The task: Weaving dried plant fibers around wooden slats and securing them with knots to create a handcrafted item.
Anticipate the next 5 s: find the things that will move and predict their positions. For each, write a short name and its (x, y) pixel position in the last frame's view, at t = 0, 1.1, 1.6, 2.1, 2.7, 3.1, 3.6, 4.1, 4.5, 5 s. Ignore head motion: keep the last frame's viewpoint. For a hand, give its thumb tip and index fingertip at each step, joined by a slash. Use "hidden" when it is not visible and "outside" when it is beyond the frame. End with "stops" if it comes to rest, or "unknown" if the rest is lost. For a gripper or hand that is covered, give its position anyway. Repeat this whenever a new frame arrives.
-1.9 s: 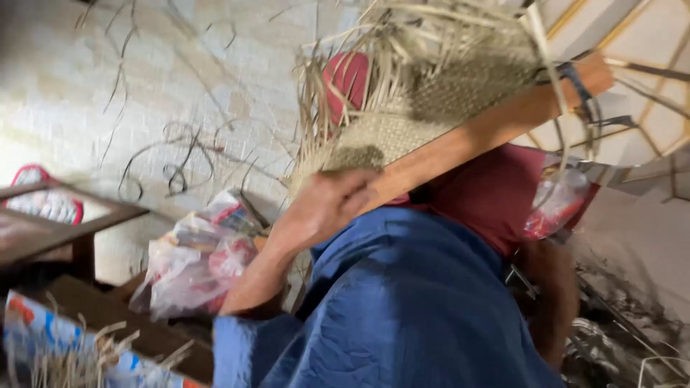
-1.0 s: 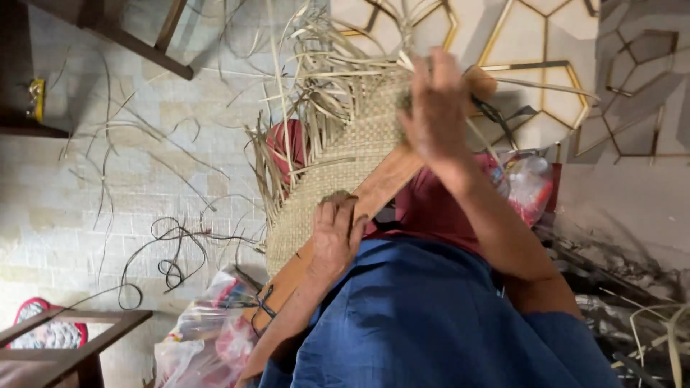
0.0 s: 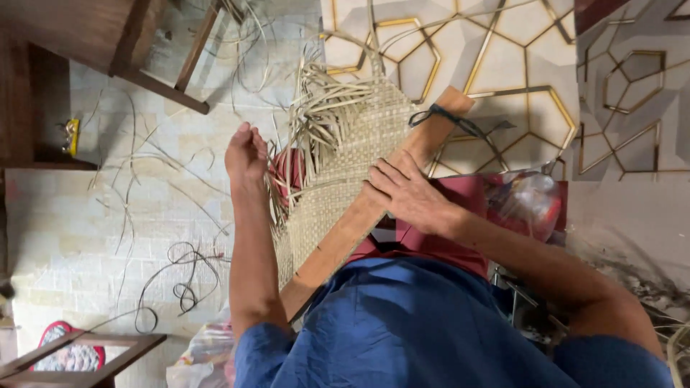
woven straw mat with loose fibers: (343, 162) (336, 52) hidden hidden (430, 87) stops
wooden slat with black marks: (367, 210) (406, 16) hidden hidden (418, 136) (412, 138) (418, 140) (421, 139) stops
dark gray tie cord: (447, 116) hidden hidden hidden (587, 136) (583, 145) (579, 135) stops
left hand: (247, 129)/(248, 125) (206, 139)/(212, 126) (290, 193)/(274, 174) (373, 214)/(372, 194) (424, 168)/(427, 135) (402, 163)/(430, 135) (400, 169)/(426, 137) (412, 166)/(430, 139) (412, 167)/(431, 139) (406, 166)/(426, 137)
right hand: (393, 198)/(363, 184) (462, 74)/(465, 41) unknown

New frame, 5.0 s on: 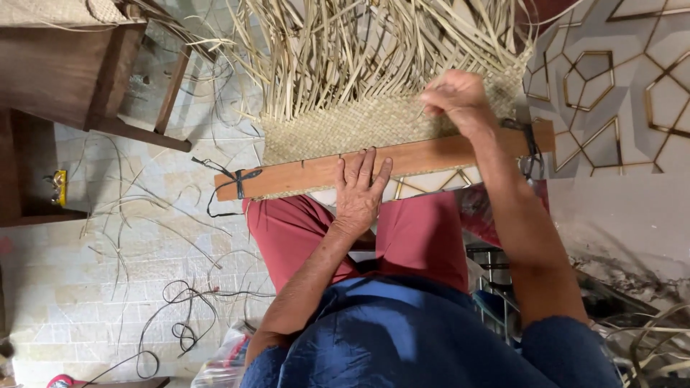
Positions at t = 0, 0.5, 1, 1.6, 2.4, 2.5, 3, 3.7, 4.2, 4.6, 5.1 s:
woven straw mat with loose fibers: (388, 113) (387, 122) (376, 116) (359, 112) (371, 110) (370, 110) (370, 111) (372, 110) (376, 112) stops
wooden slat with black marks: (386, 163) (385, 167) (370, 171) (365, 174) (375, 169) (373, 168) (368, 166) (372, 164) (374, 163) stops
black tie cord: (237, 182) (237, 182) (229, 189) (230, 189) (245, 180) (248, 178) (222, 184) (180, 207) (240, 174) (239, 176) (180, 218)
dark gray tie cord: (529, 142) (529, 142) (512, 149) (502, 156) (511, 148) stops
left hand: (375, 189)/(389, 160) (400, 234)/(410, 202) (289, 224)/(283, 212) (211, 177)/(196, 154) (232, 177)/(236, 163) (231, 175)/(231, 171) (160, 186)/(175, 171) (72, 235)/(92, 232) (239, 177)/(215, 166) (215, 172)/(216, 174) (158, 238)/(164, 245)
right hand: (424, 97)/(425, 95) (464, 102)/(466, 105) (357, 189)/(360, 154) (306, 192)/(315, 160) (305, 191)/(310, 159) (304, 192)/(309, 160) (302, 192)/(310, 163) stops

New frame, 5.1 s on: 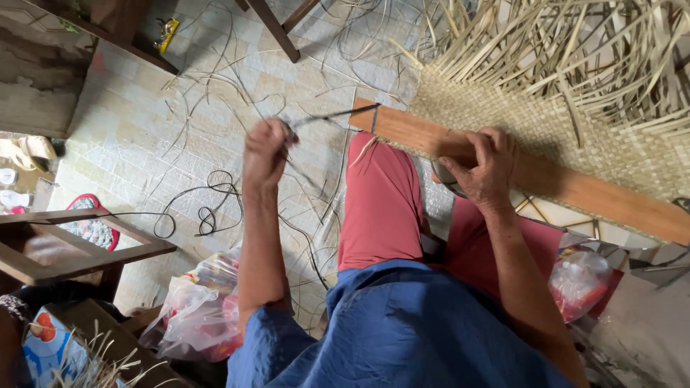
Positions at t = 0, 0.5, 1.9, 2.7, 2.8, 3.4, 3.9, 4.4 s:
woven straw mat with loose fibers: (558, 121) (559, 121) (533, 138) (531, 128) (535, 119) stops
wooden slat with black marks: (521, 170) (518, 169) (517, 177) (489, 167) (489, 163) (492, 164) stops
black tie cord: (313, 121) (226, 128) (408, 261) (418, 252) stops
dark gray tie cord: (682, 221) (682, 221) (682, 221) outside outside outside outside outside
left hand: (287, 129)/(288, 138) (186, 121)/(194, 128) (275, 212)/(278, 216) (570, 219)/(605, 181) (578, 223)/(610, 185) (580, 218)/(605, 188) (577, 217)/(600, 185) (575, 216)/(598, 186)
right hand: (439, 159)/(465, 135) (440, 158)/(464, 136) (597, 311)/(599, 315) outside outside outside (664, 251)/(655, 251) outside

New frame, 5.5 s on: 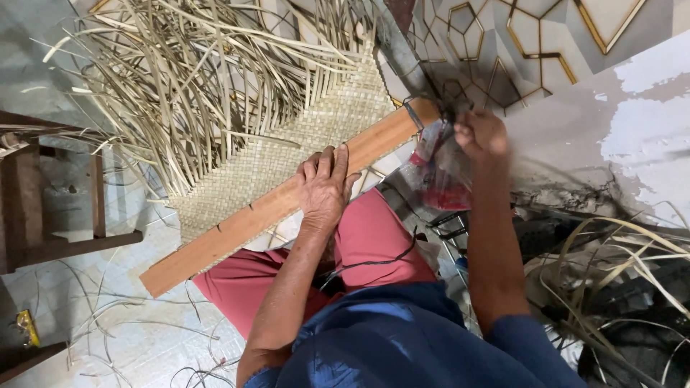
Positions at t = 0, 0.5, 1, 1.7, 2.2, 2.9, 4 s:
woven straw mat with loose fibers: (278, 145) (282, 145) (278, 149) (236, 202) (236, 202) (279, 159) (274, 139)
wooden slat with black marks: (289, 196) (296, 195) (292, 199) (269, 218) (269, 218) (292, 197) (293, 189)
dark gray tie cord: (429, 116) (504, 104) (578, 65) (341, 267) (352, 263) (337, 275) (337, 275)
left hand: (360, 177)/(345, 149) (359, 172)/(342, 144) (355, 183)/(338, 154) (248, 329)/(246, 336) (237, 361)/(232, 356) (287, 225)/(259, 192) (287, 221)/(259, 184)
right hand: (459, 118)/(463, 116) (579, 70)/(569, 57) (608, 136)/(592, 55) (410, 195)/(413, 198) (439, 232)/(459, 217) (412, 190)/(409, 183) (326, 206)/(329, 183)

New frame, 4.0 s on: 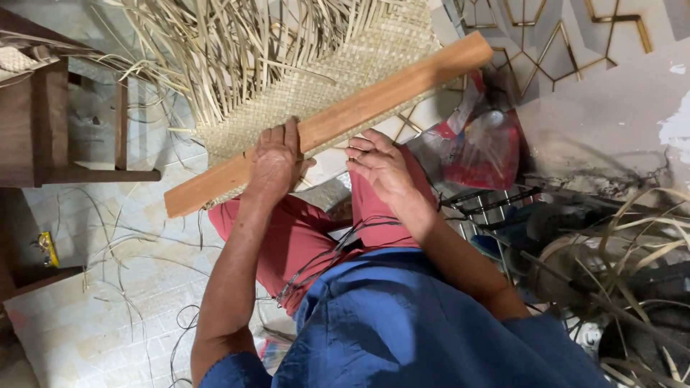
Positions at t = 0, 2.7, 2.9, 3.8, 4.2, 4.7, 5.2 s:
woven straw mat with loose fibers: (313, 75) hidden (311, 67) (326, 105) (330, 103) (333, 103) (321, 97)
wooden slat with black marks: (331, 124) hidden hidden hidden (355, 141) stops
wooden slat forming the mat's core: hidden hidden (333, 83) (351, 132) (348, 121) (348, 120) (342, 113)
left hand: (314, 166)/(291, 122) (280, 155)/(284, 147) (299, 178)/(300, 156) (325, 165)/(299, 137) (322, 160)/(301, 131) (316, 152)/(299, 125) (304, 137)/(296, 135)

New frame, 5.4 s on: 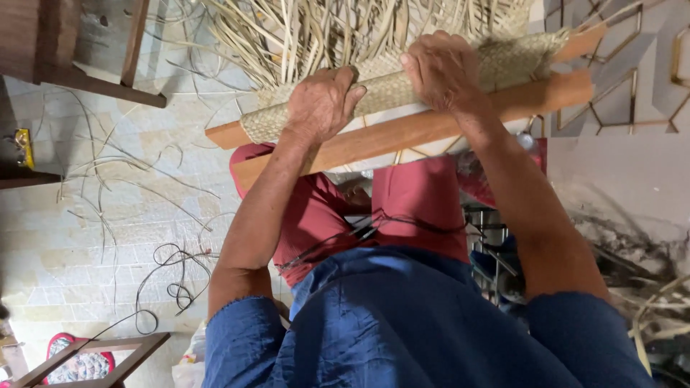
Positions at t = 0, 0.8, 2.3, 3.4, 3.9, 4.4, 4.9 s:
woven straw mat with loose fibers: (388, 73) (395, 72) (381, 32) (390, 30) (387, 30) (393, 27) (390, 23)
wooden slat forming the mat's core: (408, 86) (406, 82) (396, 36) (405, 31) (396, 34) (396, 35) (391, 35)
left hand: (362, 89)/(348, 85) (364, 122)/(345, 77) (347, 41)/(335, 0) (365, 52)/(369, 43) (377, 43)/(369, 18) (352, 29)/(368, 21) (368, 32)/(367, 18)
right hand: (406, 53)/(414, 63) (394, 107)/(411, 61) outside/(420, 2) outside outside outside (480, 14)/outside

